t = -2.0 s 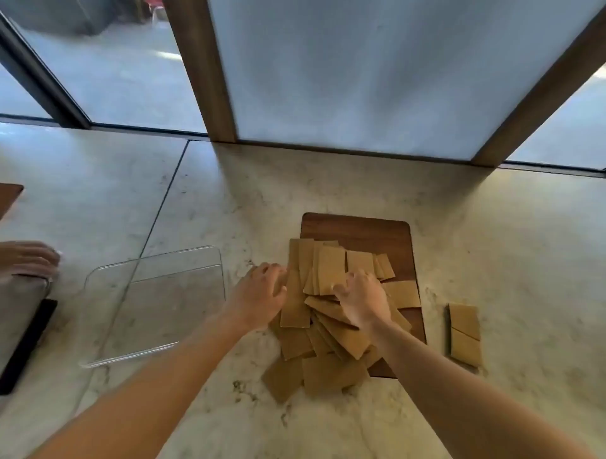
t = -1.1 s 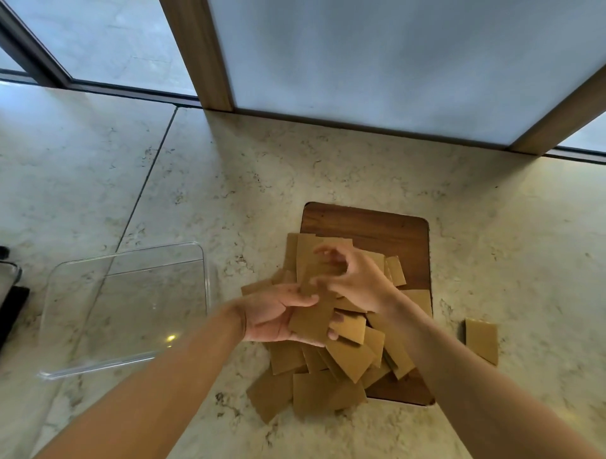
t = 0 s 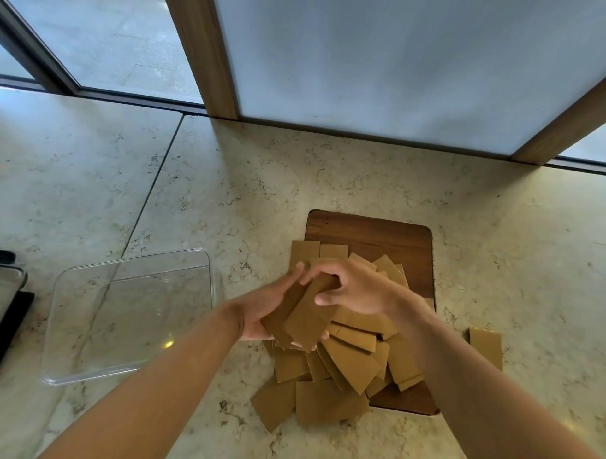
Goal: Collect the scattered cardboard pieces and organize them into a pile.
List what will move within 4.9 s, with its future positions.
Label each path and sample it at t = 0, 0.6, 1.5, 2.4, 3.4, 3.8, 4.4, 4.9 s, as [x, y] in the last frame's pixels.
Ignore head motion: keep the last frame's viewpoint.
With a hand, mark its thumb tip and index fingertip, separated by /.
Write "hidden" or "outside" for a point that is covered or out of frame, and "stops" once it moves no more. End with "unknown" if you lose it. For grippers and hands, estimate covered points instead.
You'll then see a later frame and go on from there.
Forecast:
stack of brown cardboard sleeves: [292, 314] [274, 293] [327, 299] [315, 356] [305, 326] [321, 314] [312, 280] [265, 261]
left hand: [307, 267]/[327, 298] [288, 259]/[286, 260] [334, 252]/[353, 274] [348, 291]/[372, 325] [336, 286]/[331, 283] [342, 298]/[342, 269] [340, 275]/[322, 249] [267, 226]/[256, 219]
right hand: [314, 300]/[298, 282] [326, 255]/[335, 242] [362, 284]/[374, 286] [347, 336]/[346, 320] [383, 322]/[377, 309] [369, 278]/[390, 271] [343, 259]/[357, 257] [331, 255]/[336, 263]

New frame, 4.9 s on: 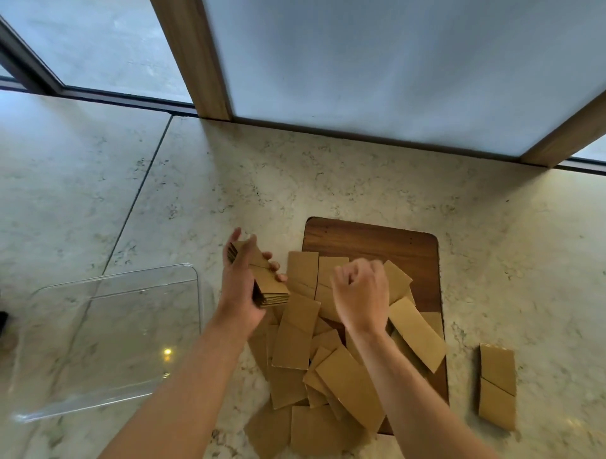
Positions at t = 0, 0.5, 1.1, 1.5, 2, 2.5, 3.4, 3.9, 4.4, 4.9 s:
stack of brown cardboard sleeves: [259, 276] [276, 281] [256, 290] [252, 282] [333, 271] [371, 285] [371, 333] [369, 321] [345, 298] [340, 301]
left hand: [261, 239]/[250, 230] [295, 251]/[289, 243] [268, 249]/[260, 247] [262, 238]/[254, 241] [347, 262]/[343, 231] [389, 250]/[393, 255] [386, 302]/[380, 286] [382, 307]/[368, 269] [355, 275]/[347, 253] [360, 277]/[343, 260]
right hand: [331, 268]/[336, 277] [338, 237]/[353, 230] [328, 240]/[348, 227] [294, 258]/[315, 248] [400, 235]/[398, 239] [388, 243]/[381, 243] [436, 345]/[439, 323] [412, 333]/[397, 322] [380, 309]/[380, 281] [422, 269]/[414, 282]

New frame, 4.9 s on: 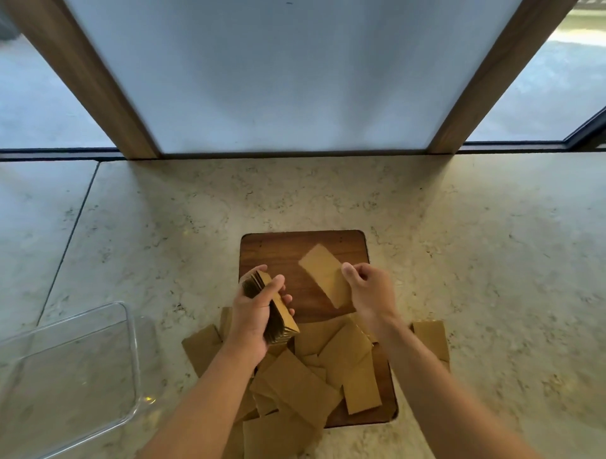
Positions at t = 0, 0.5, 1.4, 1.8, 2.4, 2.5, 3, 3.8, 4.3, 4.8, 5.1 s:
stack of brown cardboard sleeves: [273, 308] [279, 321] [315, 352] [308, 362] [299, 366] [307, 381] [283, 332] [305, 327] [291, 341] [304, 331] [341, 311]
left hand: [286, 281]/[273, 269] [282, 291]/[279, 282] [324, 338]/[309, 312] [320, 354]/[312, 317] [308, 330]/[311, 324] [327, 347]/[337, 347] [280, 305]/[282, 285] [314, 309]/[317, 294] [296, 311]/[299, 295] [316, 323]/[295, 287] [349, 315]/[331, 273]
right hand: [345, 263]/[340, 276] [335, 357]/[355, 311] [333, 338]/[338, 339] [326, 349]/[331, 360] [369, 363]/[371, 349] [352, 395]/[346, 365] [321, 346]/[352, 308] [345, 325]/[350, 298] [351, 315]/[349, 296] [315, 340]/[319, 338] [345, 336]/[346, 311]

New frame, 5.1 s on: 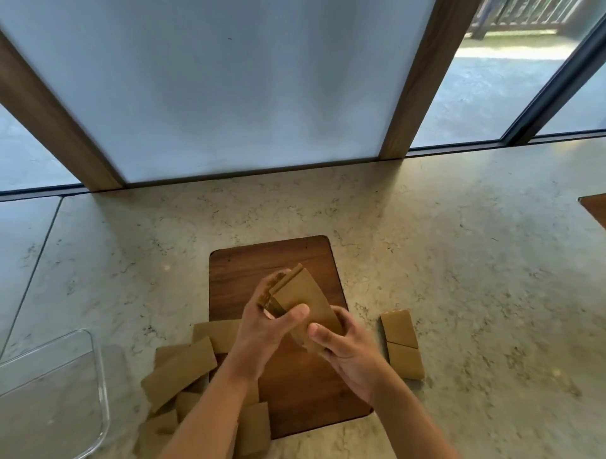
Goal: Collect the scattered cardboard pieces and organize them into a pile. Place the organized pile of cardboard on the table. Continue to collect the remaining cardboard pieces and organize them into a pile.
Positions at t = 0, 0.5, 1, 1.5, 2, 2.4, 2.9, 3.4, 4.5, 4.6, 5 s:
stack of brown cardboard sleeves: [303, 308] [298, 296] [300, 295] [337, 324] [427, 338] [413, 336] [404, 330] [406, 337] [411, 339] stops
stack of brown cardboard sleeves: hidden hidden hidden hidden hidden hidden hidden hidden [217, 334] [226, 331] [183, 403]
left hand: [308, 308]/[291, 273] [279, 275]/[284, 272] [275, 275]/[283, 268] [339, 259]/[331, 285] [369, 300]/[368, 312] [376, 307]/[370, 319] [385, 303]/[417, 323] [386, 301]/[407, 321] [158, 409]/[170, 404] [154, 404]/[166, 401] [160, 371]/[177, 360]
right hand: [307, 329]/[311, 309] [318, 274]/[314, 268] [325, 271]/[317, 266] [328, 308]/[328, 297] [431, 331]/[432, 320] [422, 328]/[415, 335] [404, 330]/[403, 334] [420, 325]/[412, 343] [221, 354]/[231, 311] [230, 346]/[241, 317] [197, 355]/[196, 374]

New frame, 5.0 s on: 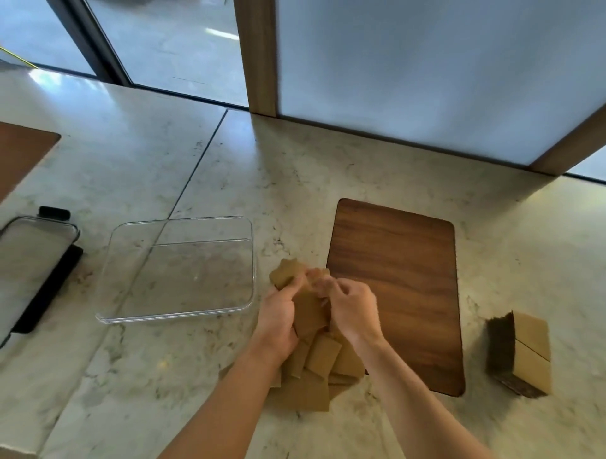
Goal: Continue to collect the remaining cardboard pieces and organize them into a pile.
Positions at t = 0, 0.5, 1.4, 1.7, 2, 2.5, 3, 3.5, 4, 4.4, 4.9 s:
stack of brown cardboard sleeves: [308, 308] [280, 311] [231, 374] [227, 411] [245, 424] [182, 421] [202, 403] [185, 383] [221, 388] [236, 380] [227, 380]
left hand: [299, 274]/[314, 271] [284, 272]/[286, 274] [235, 348]/[235, 334] [226, 378]/[226, 366] [249, 379]/[245, 369] [181, 416]/[165, 369] [198, 357]/[215, 346] [201, 366]/[206, 344] [202, 330]/[252, 341] [212, 341]/[254, 329] [204, 332]/[227, 331]
right hand: [326, 275]/[320, 290] [317, 263]/[317, 273] [290, 316]/[303, 301] [306, 336]/[319, 294] [341, 333]/[341, 328] [229, 384]/[273, 339] [269, 340]/[295, 305] [256, 337]/[285, 327] [263, 361]/[260, 355] [255, 351]/[268, 331] [291, 332]/[307, 319]

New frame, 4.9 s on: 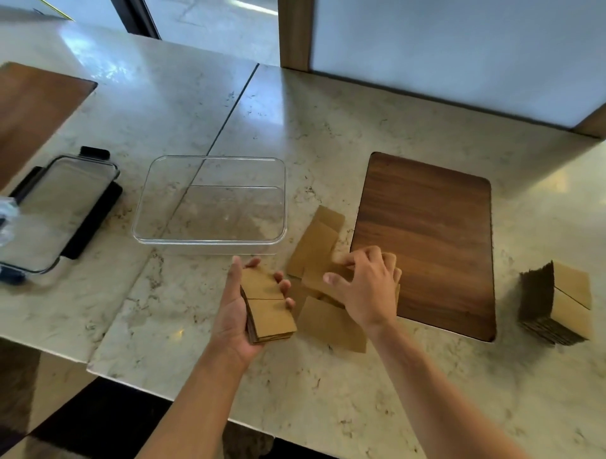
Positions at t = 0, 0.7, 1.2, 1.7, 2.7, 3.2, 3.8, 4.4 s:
stack of brown cardboard sleeves: [266, 303] [299, 298] [264, 308] [294, 327] [278, 303] [282, 312] [242, 321] [274, 317]
left hand: [246, 255]/[265, 261] [302, 266]/[309, 265] [256, 265]/[264, 266] [287, 273]/[319, 284] [289, 278]/[282, 269] [259, 269]/[274, 270] [251, 296]/[237, 270] [256, 272]/[277, 268]
right hand: [325, 271]/[339, 261] [314, 284]/[315, 271] [340, 309]/[352, 304] [336, 307]/[337, 303] [322, 284]/[324, 316] [338, 270]/[376, 256] [285, 306]/[310, 262] [303, 289]/[304, 267]

